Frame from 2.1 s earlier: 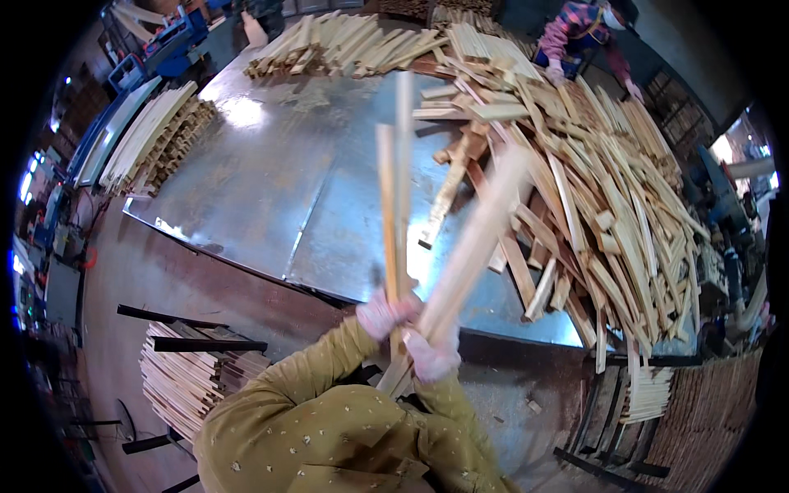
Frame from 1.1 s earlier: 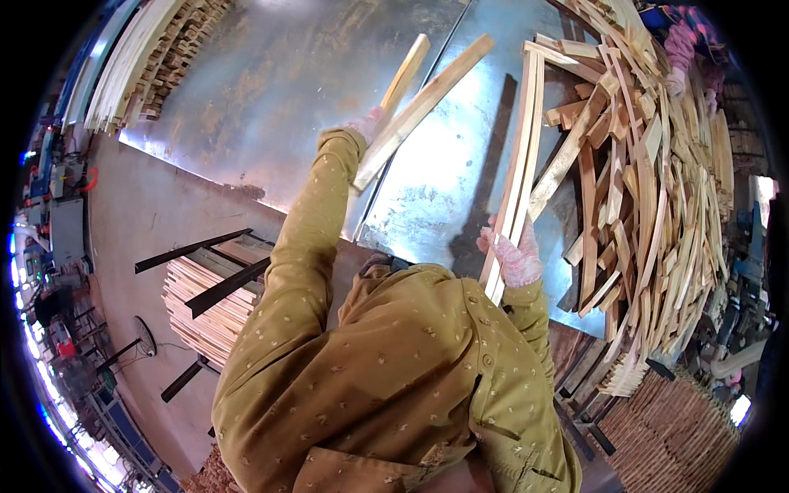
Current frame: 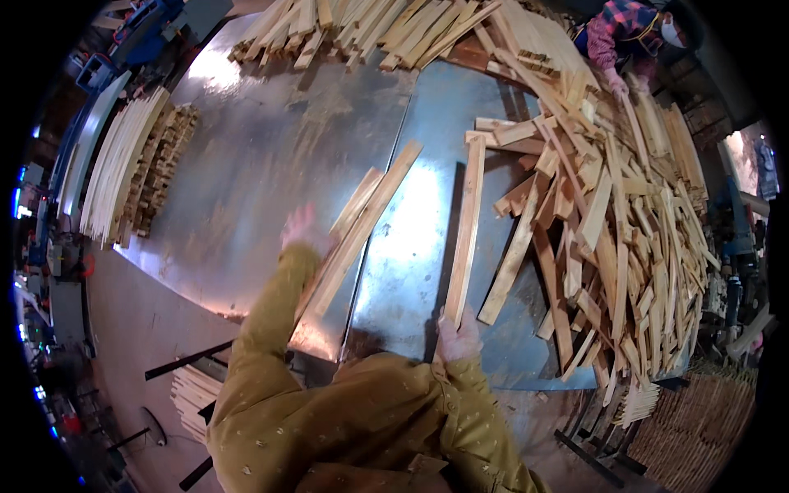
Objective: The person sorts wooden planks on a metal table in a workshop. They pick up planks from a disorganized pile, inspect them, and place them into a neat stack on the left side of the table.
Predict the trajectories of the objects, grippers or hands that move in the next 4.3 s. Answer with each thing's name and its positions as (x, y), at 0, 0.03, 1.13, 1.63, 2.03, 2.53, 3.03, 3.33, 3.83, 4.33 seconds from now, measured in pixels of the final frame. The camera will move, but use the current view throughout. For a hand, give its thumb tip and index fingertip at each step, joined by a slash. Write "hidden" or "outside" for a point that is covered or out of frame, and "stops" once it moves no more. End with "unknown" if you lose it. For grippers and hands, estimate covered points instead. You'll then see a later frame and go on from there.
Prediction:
pair of tan wooden planks: (357, 234) (356, 228) (343, 294) (260, 321) (201, 460) (233, 450) hidden hidden hidden hidden
pale wooden plank: (466, 232) (456, 238) (384, 243) (379, 244) (389, 223) (396, 239) (362, 293) (372, 340) (414, 288) (396, 259)
pinkish tan wooden plank: (472, 234) (462, 240) (401, 240) (395, 244) (404, 218) (409, 229) (381, 291) (396, 345) (444, 286) (440, 256)
left hand: (332, 241)/(309, 211) (322, 269)/(298, 240) (354, 338)/(324, 312) (328, 380)/(316, 366) (242, 463)/(238, 467) (262, 461)/(258, 462) (211, 444)/(209, 434) (376, 351)/(387, 341) (398, 312)/(421, 311) (406, 308)/(389, 290)
right hand: (443, 319)/(451, 302) (442, 320)/(451, 302) (347, 318)/(351, 303) (368, 295)/(397, 256) (387, 266)/(411, 237) (388, 273)/(414, 265) (384, 337)/(386, 316) (410, 380)/(394, 347) (447, 332)/(441, 320) (438, 309)/(443, 296)

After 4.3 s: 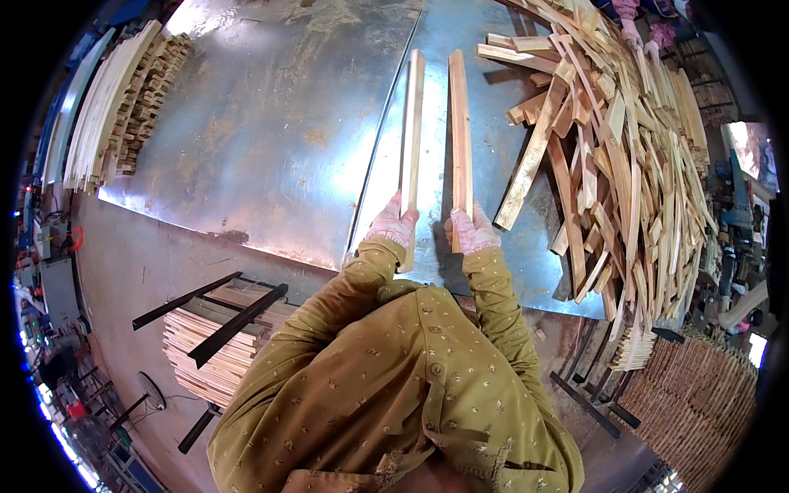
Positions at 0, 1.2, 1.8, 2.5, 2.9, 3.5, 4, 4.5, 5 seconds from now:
pale wooden plank: (411, 154) (332, 199) (193, 421) hidden hidden hidden hidden hidden hidden
pinkish tan wooden plank: (461, 148) (475, 127) (371, 159) (378, 187) (383, 209) (401, 165) (275, 111) (256, 137) (256, 137)
light knotty wooden plank: (534, 148) (534, 148) (396, 135) (417, 185) (433, 225) (467, 159) (288, 112) (275, 125) (262, 140)
bunch of mixed wooden planks: hidden hidden hidden hidden hidden hidden (593, 79) (593, 79) (544, 66)
left hand: (417, 212)/(398, 196) (359, 253)/(356, 239) (236, 420)/(233, 424) (226, 403)/(228, 405) (355, 275)/(369, 259) (396, 194)/(423, 206) (289, 196)/(274, 186) (468, 42)/(446, 27) (548, 27)/(547, 42)
right hand: (455, 210)/(458, 200) (481, 192)/(510, 176) (431, 225)/(433, 186) (394, 252)/(405, 218) (421, 264)/(394, 246) (457, 211)/(475, 191) (580, 187)/(589, 181) (657, 80)/(665, 77) (582, 44)/(578, 43)

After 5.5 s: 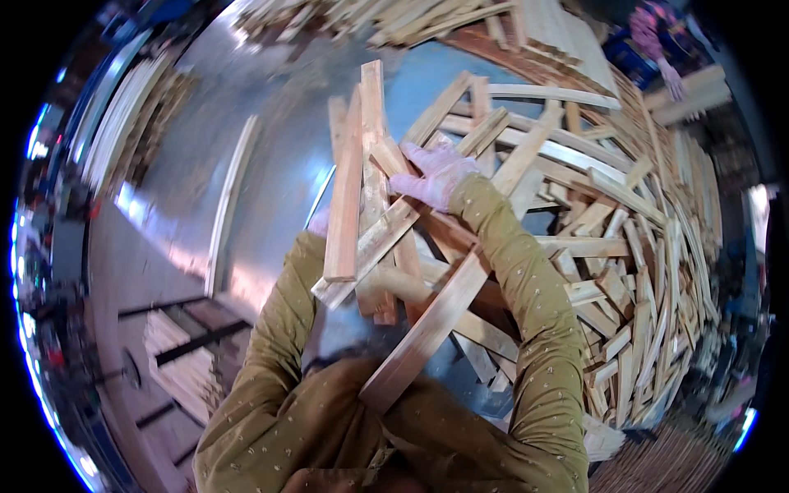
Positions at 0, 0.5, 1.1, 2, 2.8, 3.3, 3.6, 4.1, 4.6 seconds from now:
bunch of mixed wooden planks: (394, 234) (381, 215) (381, 215) (381, 215) (381, 215) hidden hidden hidden hidden
pale wooden plank: hidden (265, 146) (244, 167) (237, 200) (222, 211) stops
tan wooden plank: hidden (315, 197) (303, 167) (319, 224) (326, 225) (368, 229) (387, 203) (324, 212) (319, 174)
orange-tan wooden plank: hidden (377, 172) (377, 172) (377, 172) (377, 172) (377, 172) (353, 189) (285, 200) (278, 210)
whitish wooden plank: (428, 327) (454, 287) (461, 281) stops
brown-streaked wooden plank: hidden hidden hidden hidden (375, 146) (375, 146) (375, 146) (342, 189) (315, 183)
left hand: (350, 194)/(367, 192) (296, 216)/(289, 201) (242, 231)/(227, 206) (238, 238)/(216, 222) (228, 241)/(205, 213) (264, 260)/(258, 232) (322, 268)/(315, 226) (217, 228)/(252, 229) (223, 259)/(247, 251)
right hand: (394, 182)/(410, 152) (492, 276)/(514, 234) (295, 247)/(308, 196) (295, 259)/(290, 262) (272, 297)/(286, 279) (385, 79)/(442, 80) (357, 228)/(396, 200) (314, 182)/(320, 172) (300, 195)/(322, 171)

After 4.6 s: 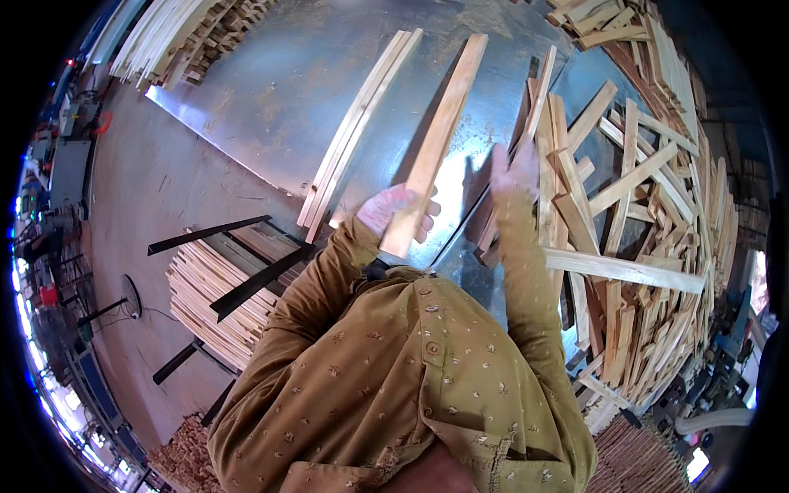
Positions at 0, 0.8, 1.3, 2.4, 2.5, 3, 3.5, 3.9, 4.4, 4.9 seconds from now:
tan wooden plank: (528, 136) (504, 144) (471, 132) (547, 180) (547, 180) (547, 180) (536, 195) (514, 195) (454, 155) (429, 147)
orange-tan wooden plank: (435, 145) (341, 146) (172, 369) hidden hidden hidden hidden hidden hidden hidden
whitish wooden plank: (620, 271) (620, 271) (620, 271) (620, 271) (620, 271) (524, 160) (439, 149) (377, 128) (362, 132) (362, 132)
brown-streaked wooden plank: (518, 142) (494, 136) (480, 133) (561, 187) (561, 187) (561, 187) (553, 176) (551, 188) (539, 165) (521, 132)
left hand: (414, 197)/(433, 192) (277, 239)/(271, 225) (223, 369)/(222, 372) (244, 213)/(225, 191) (303, 204)/(293, 174) (500, 249)/(494, 214) (417, 189)/(439, 193) (337, 174)/(320, 141) (423, 194)/(452, 212) (415, 257)/(422, 241)
right hand: (501, 148)/(531, 134) (481, 175)/(521, 147) (460, 147)/(459, 154) (394, 211)/(399, 180) (502, 234)/(504, 204) (561, 260)/(598, 233) (539, 278)/(520, 240) (546, 267)/(515, 220) (534, 267)/(553, 247) (558, 230)/(581, 212)

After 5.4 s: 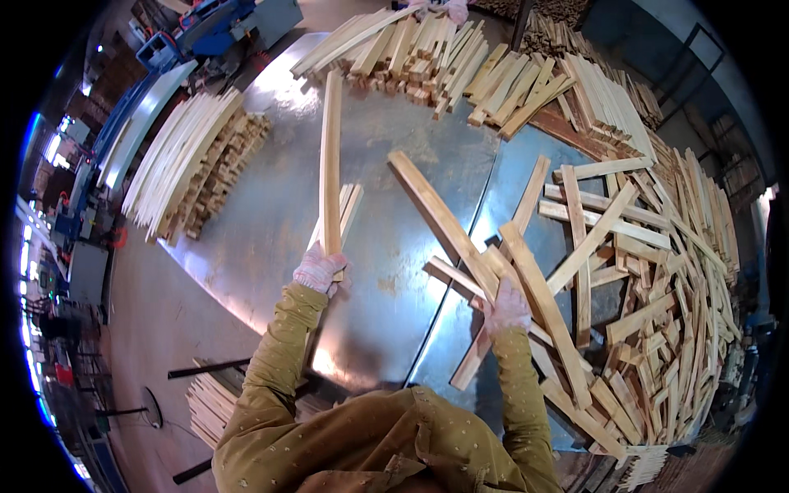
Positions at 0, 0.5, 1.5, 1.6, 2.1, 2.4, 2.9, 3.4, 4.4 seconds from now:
tan wooden plank: (330, 166) (376, 48) hidden hidden hidden hidden hidden hidden hidden
brown-streaked wooden plank: (446, 224) (431, 225) (425, 289) (427, 294) (384, 299) (394, 314) (336, 293) stops
golden tan wooden plank: hidden hidden hidden hidden hidden hidden hidden (311, 265) (291, 263)
pair of light wooden planks: (540, 308) (540, 308) (540, 308) (540, 308) (496, 263) (426, 290) (420, 298) (375, 279) (385, 294)
left hand: (341, 255)/(338, 246) (361, 88)/(358, 88) (439, 290)/(439, 291) (437, 294)/(436, 294) (392, 302)/(379, 295) (401, 328)/(402, 318) (335, 314)/(328, 303) (295, 312)/(290, 301) (308, 316)/(311, 297)
right hand: (484, 304)/(507, 277) (479, 309)/(500, 282) (462, 364)/(490, 334) (476, 360)/(510, 328) (490, 261)/(507, 260) (405, 321)/(435, 289) (410, 333)/(427, 311) (366, 305)/(382, 289) (388, 306)/(403, 299)

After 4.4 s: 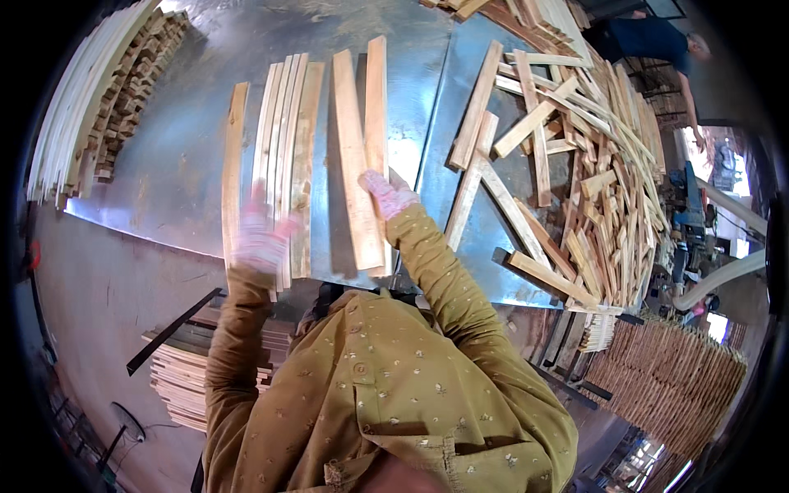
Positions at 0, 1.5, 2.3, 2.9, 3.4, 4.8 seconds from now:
pair of light wooden planks: (365, 160) (378, 152) (337, 116) outside outside hidden
light tan wooden plank: (535, 117) (535, 117) (543, 147) (445, 111) (442, 126) (353, 132)
pinkish wooden plank: (476, 105) (476, 105) (476, 105) (476, 105) (476, 105) (463, 86)
pinkish wooden plank: (471, 182) (471, 182) (471, 182) (471, 182) (471, 182) (430, 189)
left hand: (275, 209)/(267, 189) (356, 203)/(390, 206) (331, 218)/(307, 198) (339, 90)/(312, 77) outside (357, 212)/(333, 187)
right hand: (368, 174)/(375, 168) (387, 205)/(401, 172) (554, 151)/(560, 147) (459, 159)/(482, 147) (452, 165)/(478, 155) (437, 120)/(462, 109)

